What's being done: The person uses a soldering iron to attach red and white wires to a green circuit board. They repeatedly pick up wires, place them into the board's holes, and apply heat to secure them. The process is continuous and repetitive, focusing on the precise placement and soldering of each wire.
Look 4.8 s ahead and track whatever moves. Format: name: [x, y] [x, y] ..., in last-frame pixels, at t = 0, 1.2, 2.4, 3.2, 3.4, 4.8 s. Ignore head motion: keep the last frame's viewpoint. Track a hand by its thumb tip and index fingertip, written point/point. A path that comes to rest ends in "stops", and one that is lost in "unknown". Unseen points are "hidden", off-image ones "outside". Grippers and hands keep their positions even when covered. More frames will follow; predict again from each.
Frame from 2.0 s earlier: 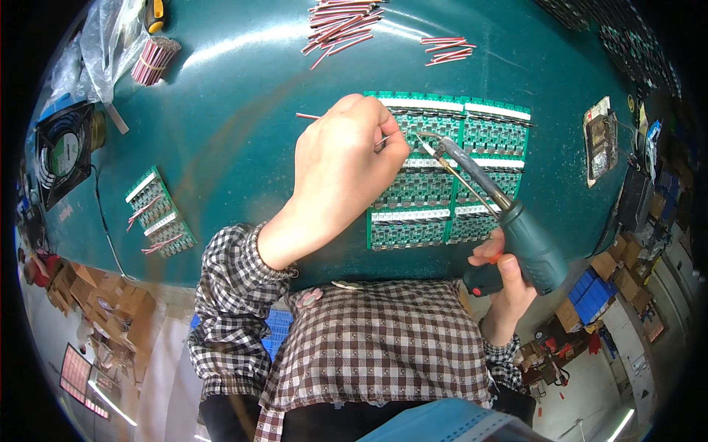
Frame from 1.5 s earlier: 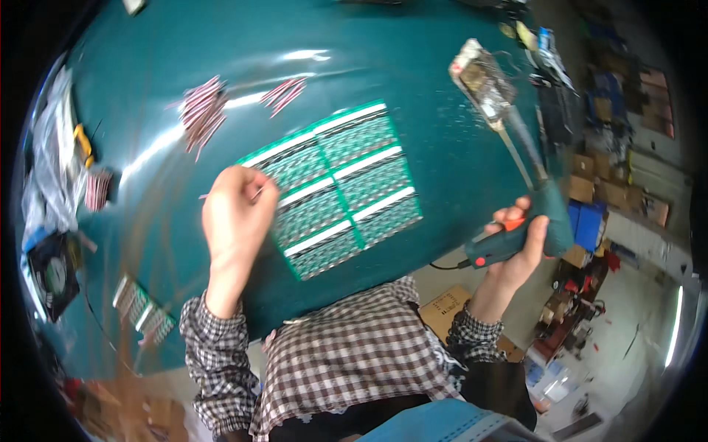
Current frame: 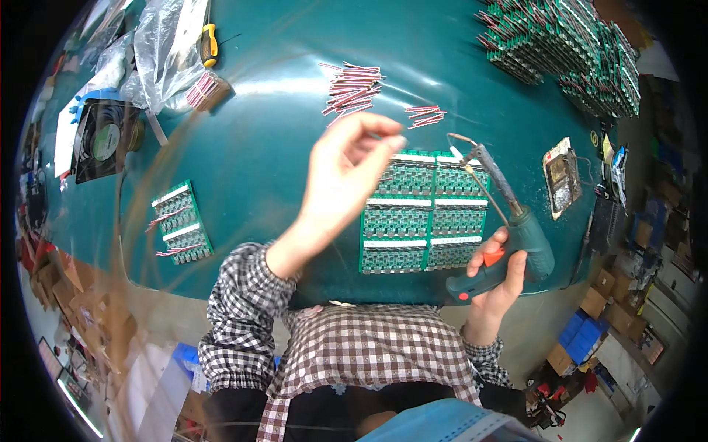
green soldering gun: [524, 230] [525, 226] [512, 240] [499, 238] stops
red and white wire: hidden [365, 129] [385, 182] stops
left hand: [396, 137]/[395, 128] [358, 127]/[351, 123] [387, 178]/[385, 175] stops
right hand: [525, 250]/[499, 231] [528, 247]/[504, 231] [512, 258]/[492, 241] [489, 259]/[481, 244] [487, 259]/[480, 243] [482, 260]/[480, 243]

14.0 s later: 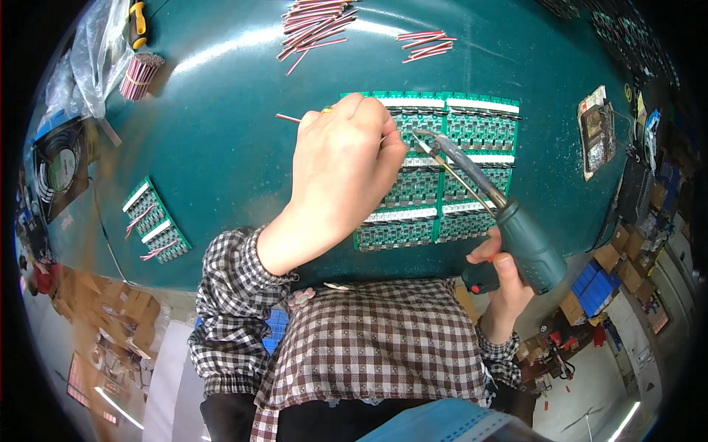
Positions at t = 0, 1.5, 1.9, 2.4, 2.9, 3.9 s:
green soldering gun: [517, 227] [554, 243] [559, 233] [526, 216] [523, 213] [520, 215]
red and white wire: [383, 139] [363, 139] hidden hidden hidden [390, 138]
left hand: [387, 137]/[380, 134] [474, 139]/[483, 138] [401, 129]/[403, 106] [382, 138]/[382, 133] stops
right hand: [499, 256]/[498, 225] [547, 268]/[526, 233] [554, 259]/[530, 229] [521, 242]/[502, 219] [514, 239]/[498, 219] [509, 238]/[494, 220]

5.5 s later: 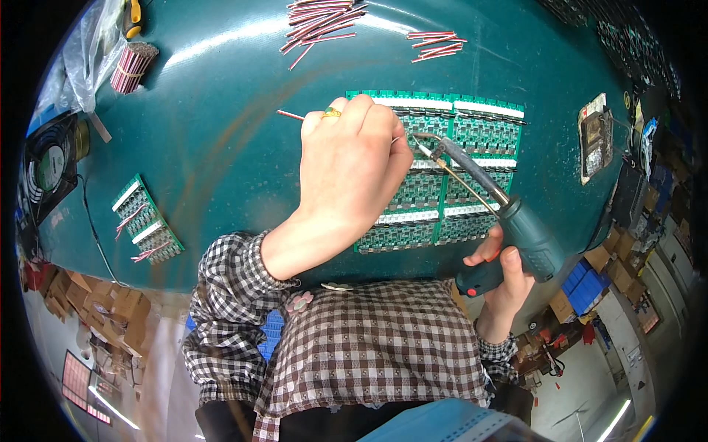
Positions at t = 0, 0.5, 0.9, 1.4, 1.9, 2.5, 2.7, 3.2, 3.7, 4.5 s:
green soldering gun: [519, 221] [517, 221] [520, 223] [535, 221] [548, 212] [560, 216] [563, 220] [567, 224] stops
red and white wire: [394, 139] [394, 139] [394, 139] [390, 142] [381, 145] [377, 138] [377, 138] [377, 138] [377, 138] hidden
red and white wire: [302, 56] [302, 56] [302, 56] [302, 56] [302, 56] [302, 56] [312, 49] [319, 63] [313, 79] hidden
left hand: [387, 139]/[389, 135] [388, 140]/[390, 135] [386, 139]/[388, 135] [389, 143]/[388, 139] [385, 144]/[387, 139] [318, 98]/[309, 87] [305, 63]/[293, 56] [303, 70]/[292, 67] [305, 78]/[294, 75] [388, 135]/[390, 128]
right hand: [509, 247]/[494, 225] [505, 246]/[492, 225] [509, 247]/[495, 226] [528, 246]/[509, 220] [550, 233]/[520, 215] [563, 237]/[534, 216] [565, 244]/[537, 220] [569, 247]/[540, 225] [566, 248]/[539, 224] [564, 251]/[536, 225]

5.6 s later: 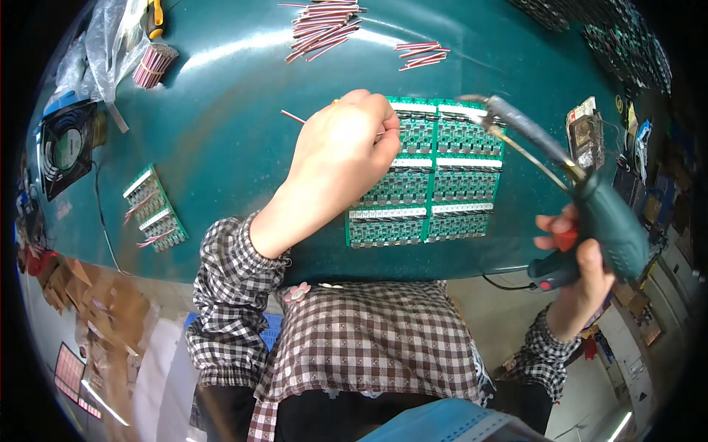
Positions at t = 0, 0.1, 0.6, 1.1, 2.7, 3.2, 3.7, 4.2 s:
green soldering gun: [597, 203] [576, 199] [552, 203] [545, 199] hidden [532, 193] [532, 193] [576, 156]
red and white wire: [381, 134] [383, 134] [391, 135] [393, 135] hidden [395, 133] hidden hidden
right hand: [587, 244]/[576, 200] [564, 238]/[557, 200] [536, 238]/[533, 209] [528, 231]/[527, 204] unknown

